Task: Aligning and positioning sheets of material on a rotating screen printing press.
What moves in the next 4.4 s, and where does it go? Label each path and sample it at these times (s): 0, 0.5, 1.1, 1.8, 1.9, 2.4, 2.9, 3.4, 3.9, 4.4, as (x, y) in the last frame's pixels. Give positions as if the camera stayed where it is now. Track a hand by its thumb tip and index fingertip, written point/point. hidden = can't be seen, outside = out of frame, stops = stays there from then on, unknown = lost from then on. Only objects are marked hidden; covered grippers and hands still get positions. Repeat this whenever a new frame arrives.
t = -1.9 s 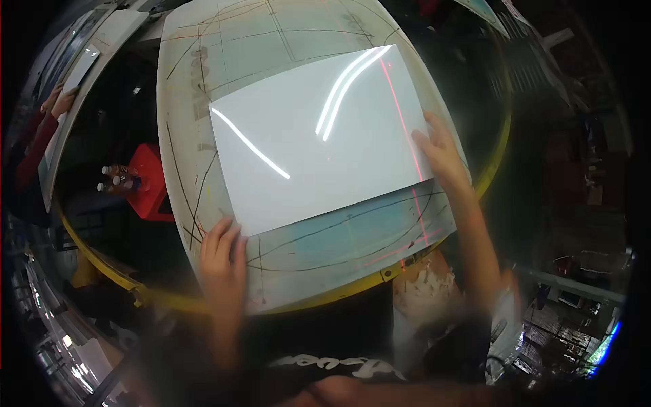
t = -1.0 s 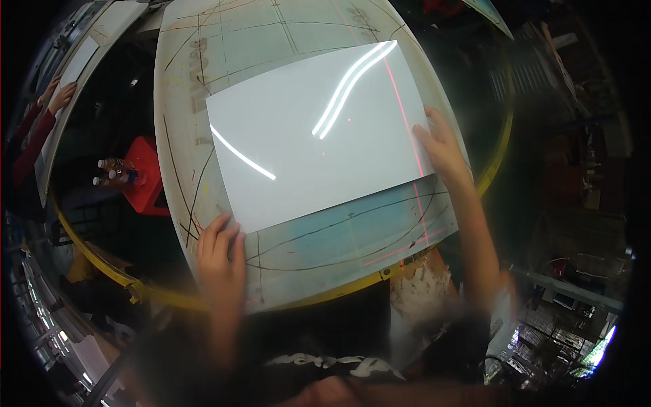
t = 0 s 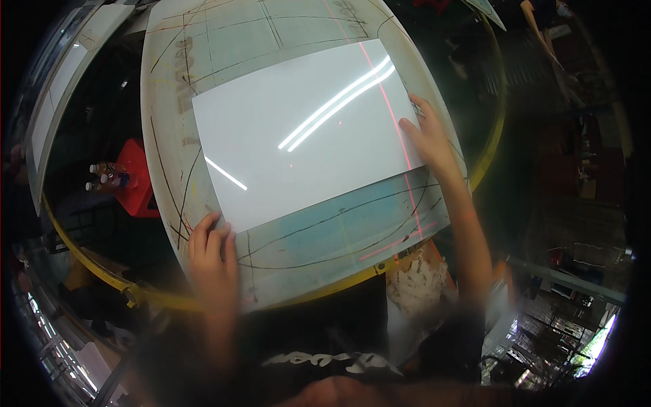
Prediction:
glossy white sheet: (304, 132) (307, 134) (308, 135) (313, 136) (314, 134) (312, 135) (308, 148) (330, 236) stops
left hand: (229, 238)/(224, 231) (228, 237)/(224, 232) (228, 238)/(225, 231) (225, 237)/(221, 231) (225, 236)/(221, 231) (224, 237)/(220, 230) (193, 219)/(192, 208) (256, 267)/(252, 242) (313, 305)/(322, 288) (317, 311)/(330, 296)
right hand: (399, 120)/(405, 97) (398, 123)/(403, 100) (399, 125)/(404, 100) (393, 127)/(401, 103) (393, 128)/(401, 102) (391, 127)/(398, 103) (352, 119)/(362, 98) (413, 345)/(426, 332) (418, 349)/(432, 336) (417, 350)/(431, 338)

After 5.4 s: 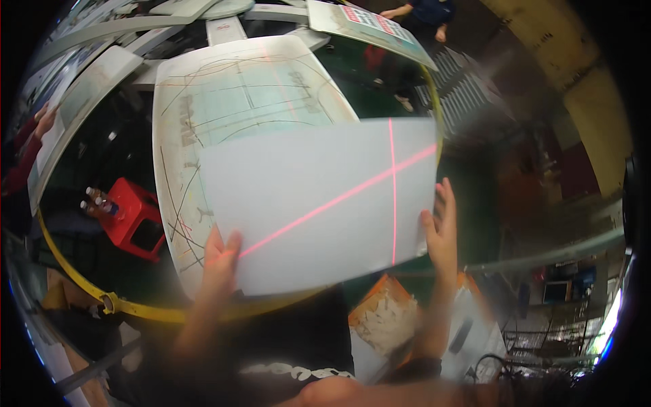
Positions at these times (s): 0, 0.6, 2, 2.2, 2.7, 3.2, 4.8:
glossy white sheet: (323, 203) (269, 157) (259, 159) stops
left hand: (238, 233)/(236, 213) (206, 235)/(205, 223) (209, 240)/(206, 233) stops
right hand: (424, 211)/(442, 183) (347, 161)/(346, 154) (338, 161)/(337, 153) (339, 161)/(338, 153) (337, 162)/(338, 148) (336, 165)/(339, 149) (334, 166)/(336, 149)

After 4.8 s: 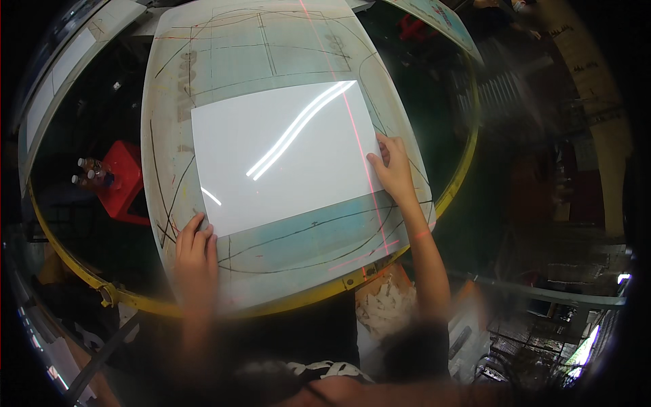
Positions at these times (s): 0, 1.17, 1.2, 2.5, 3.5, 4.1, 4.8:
glossy white sheet: (285, 156) (338, 229) (338, 229) (338, 229) hidden hidden hidden
glossy white sheet: hidden hidden hidden (410, 396) (409, 397) (410, 271) (300, 152)
left hand: (211, 240)/(208, 232) (257, 375)/(250, 381) outside outside (356, 406)/(364, 404) (322, 284)/(320, 252) (206, 237)/(204, 220)
right hand: (369, 157)/(375, 136) (436, 308)/(446, 292) (434, 316)/(443, 302) (400, 359)/(412, 349) (419, 367)/(425, 367) (487, 269)/(521, 253) (383, 155)/(387, 142)

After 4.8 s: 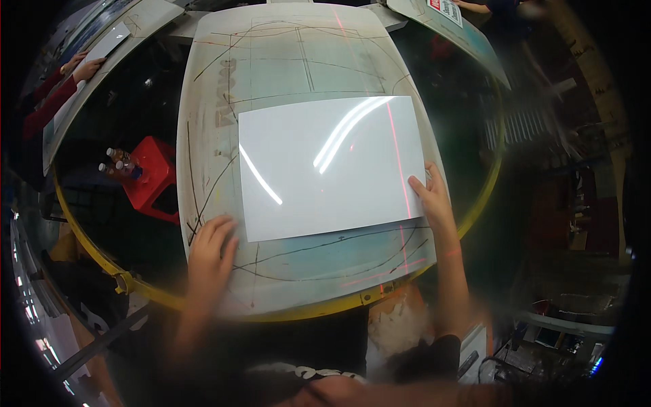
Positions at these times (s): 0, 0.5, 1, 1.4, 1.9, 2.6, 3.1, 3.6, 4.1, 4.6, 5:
glossy white sheet: (332, 168) (321, 167) (320, 168) (319, 168) (317, 171) (316, 171) (316, 173) (320, 174) (331, 172) (334, 191) (334, 191)
left hand: (233, 241)/(233, 224) (239, 244)/(236, 233) stops
right hand: (410, 177)/(415, 165) (403, 176)/(407, 163) (403, 176)/(407, 165) (401, 176)/(406, 164) (399, 177)/(409, 154) (394, 179)/(405, 156) (393, 179)/(404, 156) (392, 178)/(400, 151) (418, 268)/(433, 245) (406, 356)/(414, 350) (406, 364)/(412, 360)

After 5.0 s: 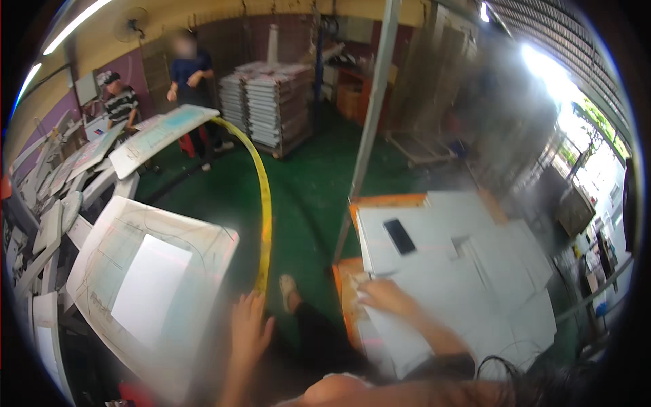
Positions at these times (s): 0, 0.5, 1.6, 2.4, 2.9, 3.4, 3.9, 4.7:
glossy white sheet: (427, 310) (430, 313) (426, 310) (396, 308) (197, 286) (149, 282) (145, 287) (144, 288)
left hand: (270, 321)/(260, 296) (311, 339)/(307, 316) (318, 344)/(314, 320) (344, 346)/(343, 323) (195, 341)/(187, 333) (150, 344)/(136, 335) (169, 361)/(162, 357) (168, 360)/(162, 357)
right hand: (360, 300)/(362, 292) (360, 304)/(364, 294) (364, 301)/(362, 282) (355, 289)/(364, 287) (238, 227)/(235, 191) (202, 236)/(198, 224) (185, 241)/(183, 234) (183, 243)/(180, 236)

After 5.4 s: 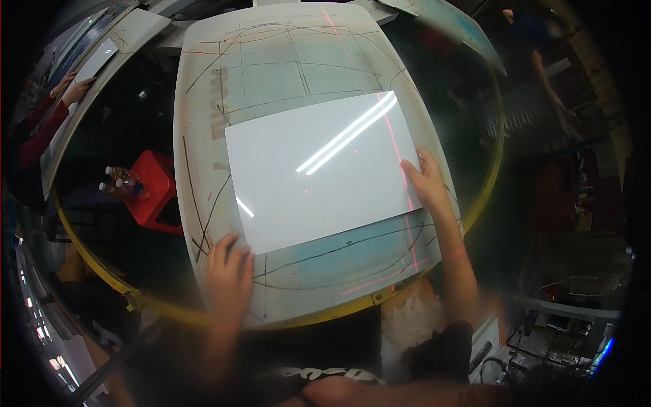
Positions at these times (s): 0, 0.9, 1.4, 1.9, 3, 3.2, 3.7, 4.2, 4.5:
glossy white sheet: (321, 171) (326, 174) (335, 173) (342, 173) (378, 236) (378, 236) (378, 236) (378, 236) hidden
left hand: (249, 259)/(246, 253) (246, 258)/(243, 253) (243, 258)/(240, 253) (242, 256)/(239, 252) (227, 233)/(220, 218) (253, 262)/(249, 244) (316, 303)/(322, 284) (344, 326)/(360, 316) (373, 379)/(389, 362)
right hand: (401, 162)/(404, 145) (397, 166)/(406, 145) (393, 168)/(404, 147) (391, 169)/(402, 149) (372, 245)/(385, 222) (411, 331)/(426, 316) (416, 370)/(429, 361) (434, 378)/(438, 377) (416, 364)/(425, 364)

